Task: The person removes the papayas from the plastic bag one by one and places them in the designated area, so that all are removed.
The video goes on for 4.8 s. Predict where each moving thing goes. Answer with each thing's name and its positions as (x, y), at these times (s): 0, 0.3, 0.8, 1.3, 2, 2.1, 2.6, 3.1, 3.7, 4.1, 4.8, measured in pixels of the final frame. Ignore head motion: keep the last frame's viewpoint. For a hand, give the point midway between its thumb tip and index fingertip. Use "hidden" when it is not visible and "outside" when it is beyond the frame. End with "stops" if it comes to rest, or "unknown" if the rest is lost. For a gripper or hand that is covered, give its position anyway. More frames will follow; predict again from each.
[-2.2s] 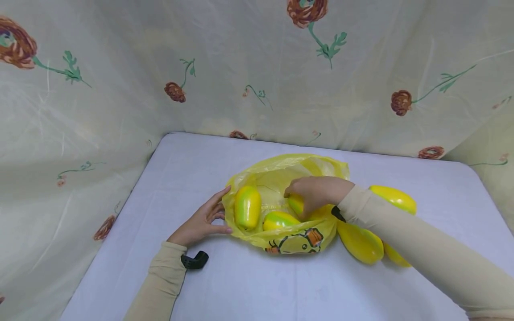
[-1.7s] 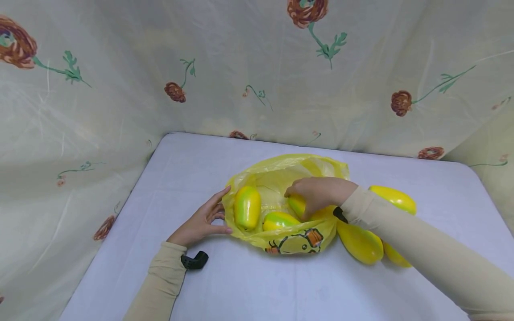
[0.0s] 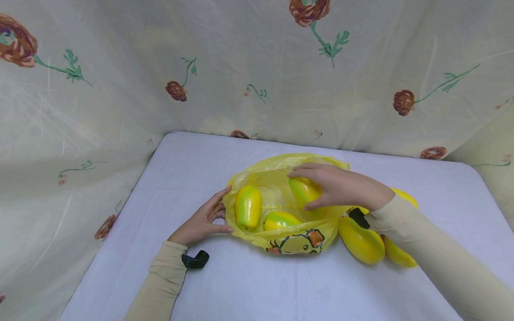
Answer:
yellow-green papaya: (306, 193) (309, 194) (316, 193) (322, 199) (331, 209) (331, 211) (338, 222) (347, 237) (350, 251) (350, 257) (347, 259)
right hand: (301, 190) (303, 190) (309, 190) (313, 196) (321, 203) (321, 206) (328, 214) (333, 228) (335, 243) (335, 248) (334, 253)

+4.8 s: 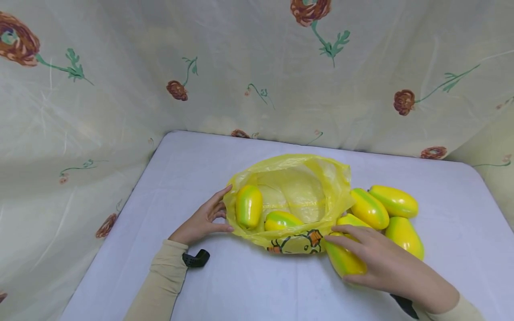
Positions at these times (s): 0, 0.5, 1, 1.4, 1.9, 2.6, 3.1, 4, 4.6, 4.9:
right hand: (334, 252) (334, 254) (333, 252) (333, 252) (336, 246) (337, 223) (326, 212) (303, 195) (287, 193) (280, 192)

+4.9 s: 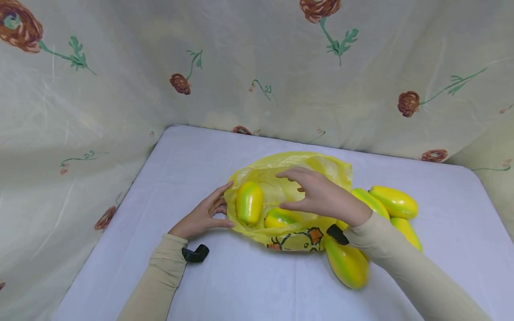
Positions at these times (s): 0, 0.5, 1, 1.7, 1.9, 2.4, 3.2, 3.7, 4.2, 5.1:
yellow-green papaya: (250, 203) (250, 203) (250, 203) (249, 203) (249, 204) (250, 205) (251, 206) (253, 204) (255, 199) (265, 194)
right hand: (282, 189) (274, 188) (263, 186) (252, 190) (250, 191) (248, 193) (248, 195) (251, 192) (253, 189) (264, 186)

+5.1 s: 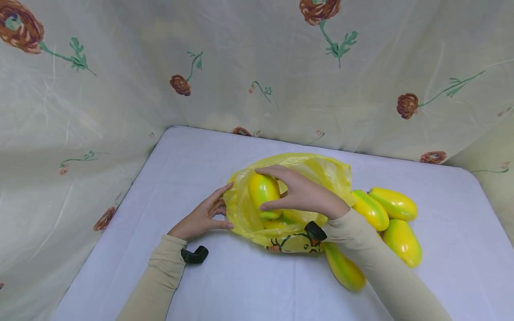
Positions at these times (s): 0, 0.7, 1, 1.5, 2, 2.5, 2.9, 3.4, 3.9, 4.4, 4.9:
yellow-green papaya: (265, 195) (278, 192) (286, 191) (300, 187) (315, 185) (326, 186) (336, 188) (349, 190) (358, 193) (372, 194) (386, 195)
right hand: (264, 187) (277, 185) (285, 183) (300, 179) (314, 176) (325, 177) (334, 180) (347, 182) (358, 184) (370, 185) (388, 187)

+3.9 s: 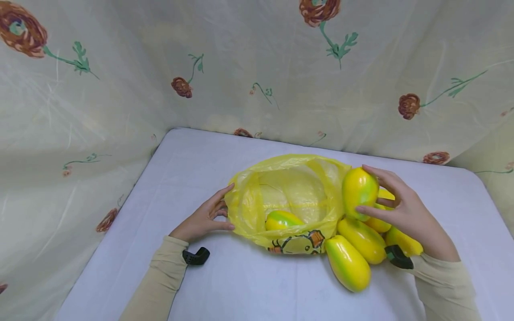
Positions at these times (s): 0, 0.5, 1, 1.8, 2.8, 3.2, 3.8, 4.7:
yellow-green papaya: (360, 193) (373, 195) (387, 196) (415, 201) (432, 219) (437, 232) (438, 243) (436, 246)
right hand: (359, 185) (372, 185) (390, 187) (413, 192) (431, 210) (433, 220) (432, 229) (429, 230)

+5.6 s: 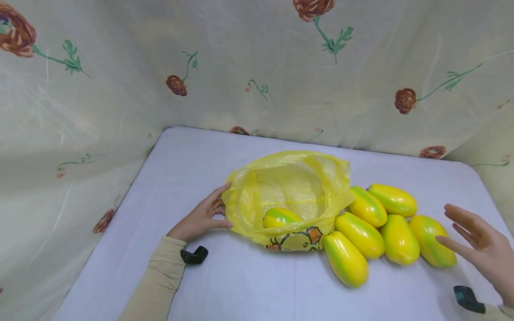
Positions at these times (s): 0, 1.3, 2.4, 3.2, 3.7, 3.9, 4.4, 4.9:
right hand: (433, 213) (375, 198) (323, 199) (297, 206) (289, 211) (287, 209) (286, 217) (286, 221)

